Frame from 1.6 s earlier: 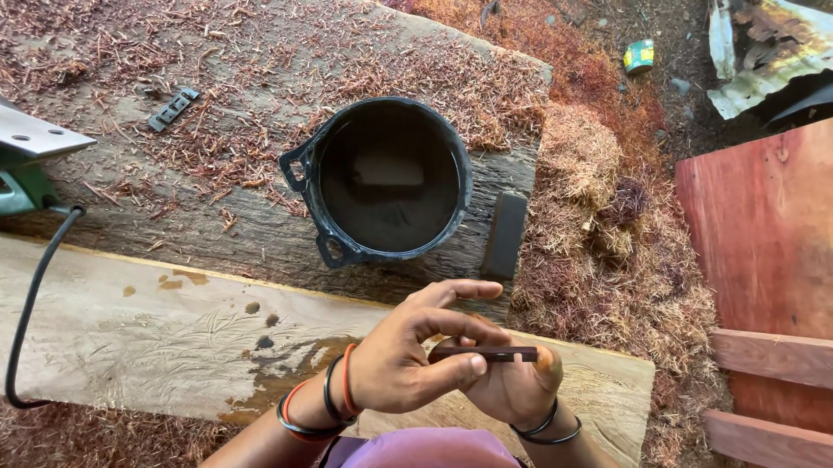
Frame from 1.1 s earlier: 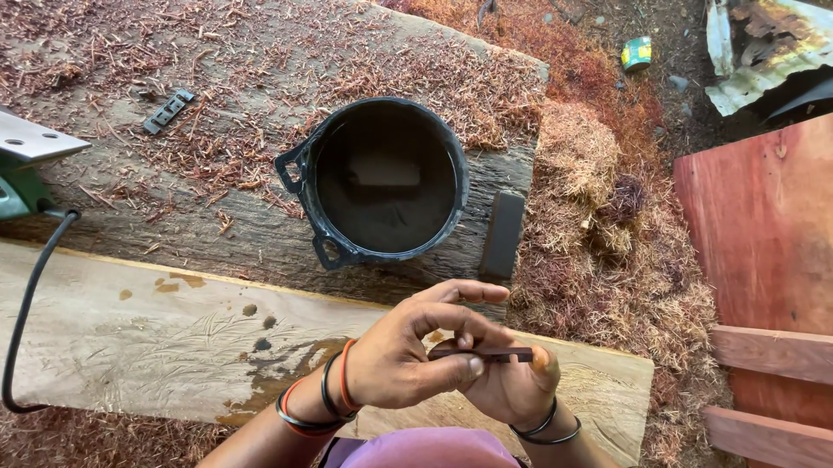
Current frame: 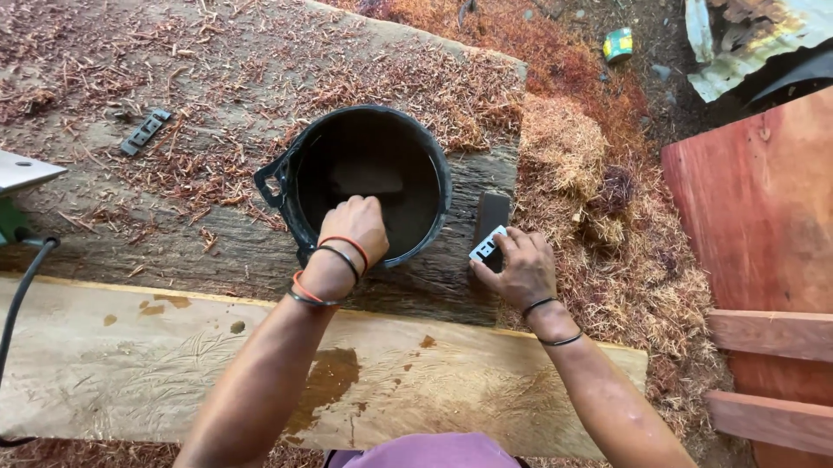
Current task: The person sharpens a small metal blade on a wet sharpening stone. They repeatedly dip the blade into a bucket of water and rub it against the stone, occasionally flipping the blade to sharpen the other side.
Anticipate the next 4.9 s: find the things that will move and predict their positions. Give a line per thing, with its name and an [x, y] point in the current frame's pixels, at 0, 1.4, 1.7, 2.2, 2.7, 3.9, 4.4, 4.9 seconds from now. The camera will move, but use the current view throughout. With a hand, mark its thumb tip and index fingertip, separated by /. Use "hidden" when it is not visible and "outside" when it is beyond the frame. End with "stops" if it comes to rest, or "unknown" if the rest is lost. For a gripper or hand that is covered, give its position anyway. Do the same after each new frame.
small slotted metal blade: [488, 244] [479, 263] [480, 257] [488, 225] [482, 251] [487, 223] [486, 260] [498, 222]
left hand: [374, 223]/[371, 217] [379, 240]/[374, 204] [377, 248]/[377, 214] [332, 246]/[324, 213] [203, 248]/[175, 236] [225, 256]/[187, 231] [226, 252]/[188, 225] [227, 260]/[189, 231]
right hand: [472, 264]/[498, 237] [465, 271]/[488, 246] [464, 273]/[487, 251] [470, 253]/[492, 230] [467, 270]/[490, 245] [469, 252]/[493, 233] [474, 269]/[496, 247] [480, 250]/[505, 232]

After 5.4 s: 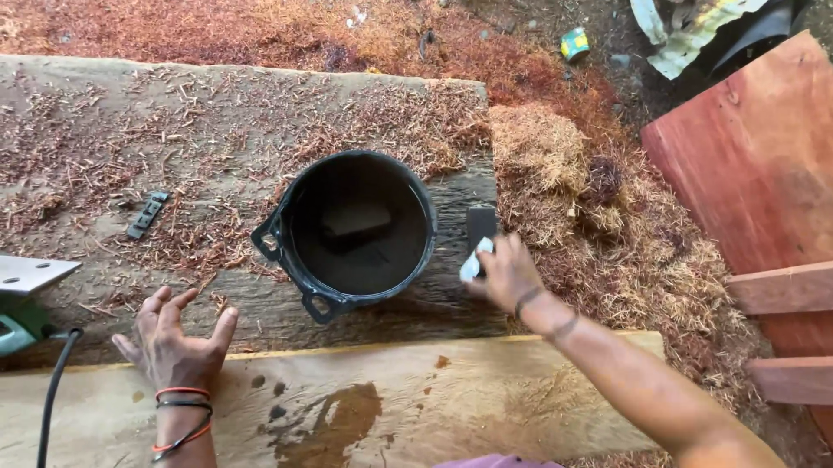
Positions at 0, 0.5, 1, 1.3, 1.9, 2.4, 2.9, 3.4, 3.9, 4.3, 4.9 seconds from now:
small slotted metal blade: [476, 260] [475, 243] [482, 254] [479, 243] [476, 232] [481, 270] [485, 232] [489, 247] [479, 238] [478, 233] [482, 263]
right hand: [466, 281]/[483, 255] [465, 272]/[483, 248] [472, 278]/[488, 253] [468, 273]/[488, 251] [463, 264]/[483, 243] [470, 283]/[487, 258] [473, 263]/[493, 239] [477, 274]/[497, 252] [465, 264]/[487, 241] [466, 263]/[487, 242] [469, 277]/[489, 253]

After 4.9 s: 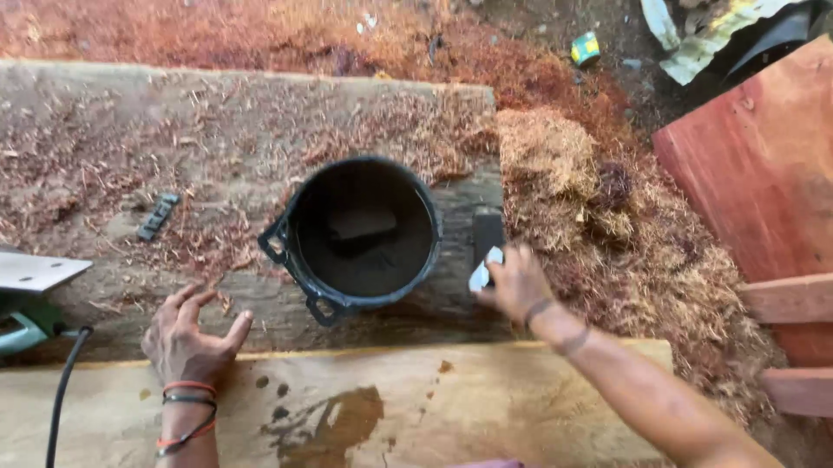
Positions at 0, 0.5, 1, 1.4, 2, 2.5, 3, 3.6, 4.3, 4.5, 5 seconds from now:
small slotted metal blade: [485, 269] [491, 233] [492, 275] [511, 199] [514, 346] [504, 349] [500, 349] [492, 341] [501, 256] [497, 257] [494, 249]
left hand: [248, 319]/[212, 297] [249, 322]/[211, 299] [248, 319]/[210, 297] [241, 327]/[217, 309] [480, 368]/[478, 333] [473, 366]/[477, 348] [479, 365]/[489, 347] [483, 352]/[486, 333] [436, 276]/[417, 255] [407, 274]/[388, 256] [365, 257]/[351, 251]
right hand: [473, 283]/[493, 259] [480, 262]/[501, 241] [481, 285]/[501, 260] [498, 207]/[504, 201] [582, 330]/[493, 335] [569, 327]/[484, 342] [566, 332]/[460, 326] [551, 316]/[463, 325] [509, 249]/[505, 255] [503, 249]/[503, 255] [498, 261]/[492, 242]

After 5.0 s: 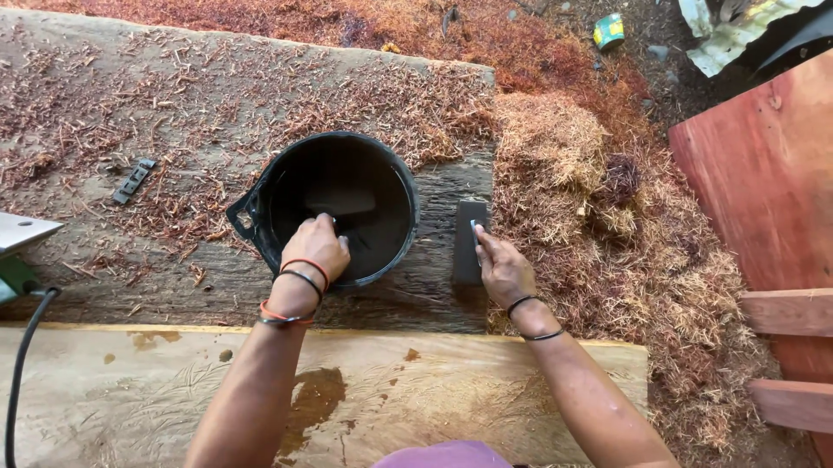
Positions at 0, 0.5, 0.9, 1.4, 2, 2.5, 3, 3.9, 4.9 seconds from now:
small slotted metal blade: [478, 238] [482, 258] [476, 257] [475, 221] [474, 214] [474, 264] [478, 212] [471, 261] [475, 203]
left hand: [342, 237]/[328, 229] [484, 248]/[494, 236] [420, 280]/[421, 255] [352, 260]/[358, 234] [404, 307]/[405, 291] [456, 324]/[445, 292] [265, 307]/[273, 287] [208, 299]/[198, 296] [465, 331]/[439, 289]
right hand: [481, 251]/[477, 231] [480, 270]/[478, 257] [487, 254]/[475, 229] [482, 241]/[474, 220] [482, 235]/[476, 216] [479, 271]/[473, 250] [484, 232]/[476, 215] [479, 262]/[471, 242] [482, 222]/[475, 206]

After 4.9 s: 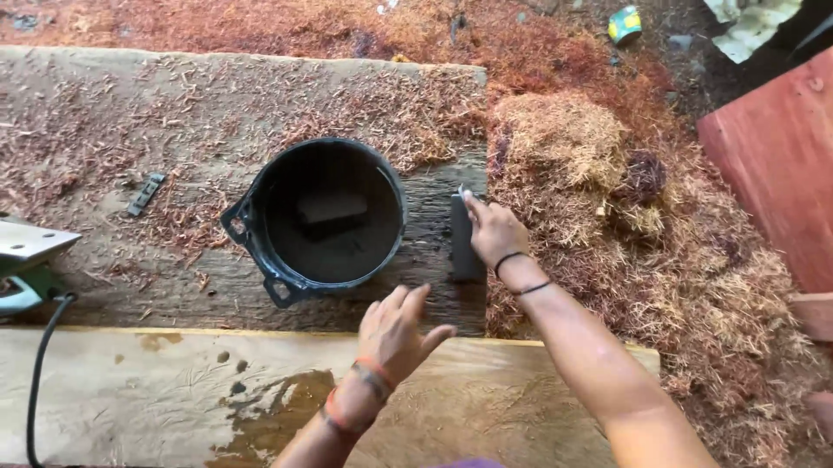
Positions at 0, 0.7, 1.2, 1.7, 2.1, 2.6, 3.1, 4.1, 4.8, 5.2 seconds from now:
small slotted metal blade: [466, 200] [463, 207] [467, 208] [467, 204] [469, 244] [464, 188] [468, 199] stops
left hand: [449, 329]/[423, 287] [157, 295]/[147, 296] [466, 307]/[444, 265] [464, 280]/[452, 245] [472, 300]/[449, 259] [191, 306]/[173, 298] [492, 285]/[447, 253] [491, 257]/[454, 237] [332, 224]/[309, 218] [412, 221]/[417, 227]
right hand: [473, 220]/[467, 204] [468, 222]/[465, 208] [473, 227]/[467, 210] [473, 218]/[469, 191] [476, 248]/[470, 226] [470, 208]/[464, 192] [472, 214]/[468, 193] [478, 212]/[470, 189] [477, 213]/[471, 194] [476, 217]/[472, 198]

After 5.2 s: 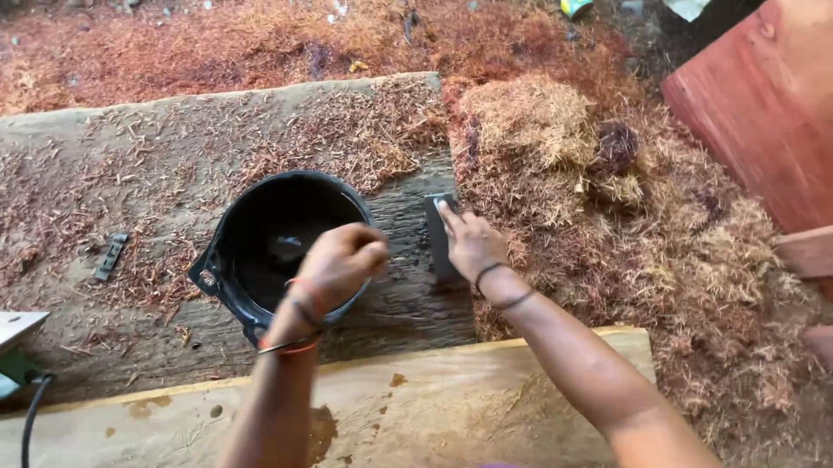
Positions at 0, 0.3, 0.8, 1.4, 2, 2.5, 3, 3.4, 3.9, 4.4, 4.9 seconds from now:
small slotted metal blade: [441, 211] [439, 215] [451, 237] [438, 206] [439, 202] [443, 214] [443, 224] [437, 211] [436, 202] [446, 244] [433, 205]
left hand: [381, 247]/[388, 250] [447, 252]/[451, 235] [298, 290]/[302, 257] [287, 308]/[300, 286] [303, 302]/[301, 294] [201, 319]/[189, 314] [180, 350]/[167, 352] [191, 346]/[170, 345] stops
right hand: [448, 227]/[442, 208] [453, 239]/[446, 222] [457, 255]/[451, 237] [447, 223]/[443, 206] [448, 222]/[443, 206] [449, 237]/[442, 220] [449, 239]/[446, 225] [446, 231]/[440, 220] [445, 227]/[439, 212] stops

